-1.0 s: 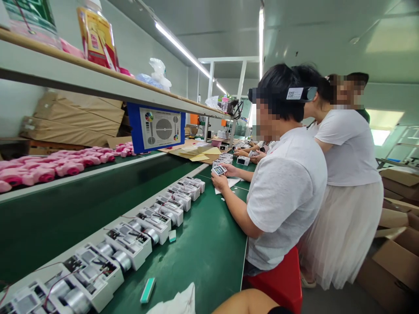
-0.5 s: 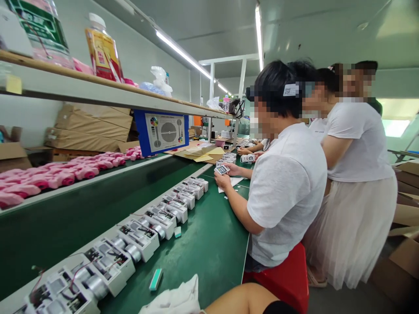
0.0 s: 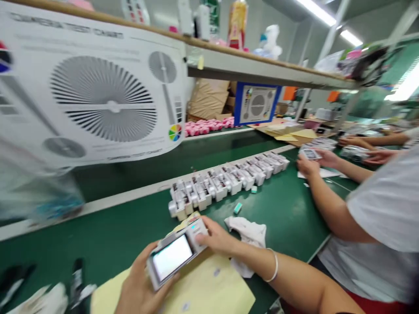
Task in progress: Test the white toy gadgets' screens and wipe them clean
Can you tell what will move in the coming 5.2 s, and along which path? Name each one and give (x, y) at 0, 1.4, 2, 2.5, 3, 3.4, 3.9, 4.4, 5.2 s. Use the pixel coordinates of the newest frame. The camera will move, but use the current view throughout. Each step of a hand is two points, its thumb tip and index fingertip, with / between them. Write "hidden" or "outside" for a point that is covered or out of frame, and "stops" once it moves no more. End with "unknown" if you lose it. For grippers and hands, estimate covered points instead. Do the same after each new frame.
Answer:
white toy camera: (177, 253) (182, 255) (184, 264) (183, 267) (179, 265) (177, 263) (176, 277) (164, 282) (168, 284)
left hand: (169, 270)/(156, 246) (175, 280)/(157, 250) (178, 288)/(164, 262) (176, 288)/(166, 265) (177, 289)/(156, 262) (174, 288)/(150, 261) (181, 302)/(155, 273) (180, 298)/(155, 272) (182, 298)/(163, 276)
right hand: (190, 241)/(189, 225) (198, 247)/(193, 221) (195, 254)/(192, 224) (195, 258)/(190, 229) (201, 253)/(192, 226) (199, 252)/(190, 232) (198, 260)/(185, 241) (197, 240)/(196, 226) (196, 258)/(186, 245)

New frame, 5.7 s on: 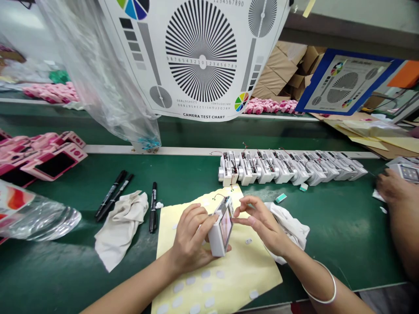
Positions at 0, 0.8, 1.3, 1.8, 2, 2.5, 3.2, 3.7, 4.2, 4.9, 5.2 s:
white toy camera: (221, 226) (223, 229) (222, 228) (220, 223) (220, 221) (214, 240) (215, 238) (228, 208) (227, 207) (229, 210) (229, 210)
left hand: (229, 242)/(220, 219) (232, 244)/(223, 223) (231, 243)/(223, 221) (226, 246)/(210, 212) (224, 247)/(206, 210) (231, 274)/(210, 218) (231, 274)/(208, 219) (220, 225)/(208, 197) (216, 219)/(210, 194) (220, 226)/(212, 199) (218, 224)/(211, 196)
right hand: (248, 216)/(240, 203) (249, 215)/(241, 203) (249, 211)/(243, 200) (239, 205)/(233, 206) (240, 206)/(235, 203) (226, 219)/(222, 215) (230, 217)/(227, 210) (246, 203)/(242, 188) (244, 210)/(244, 191) stops

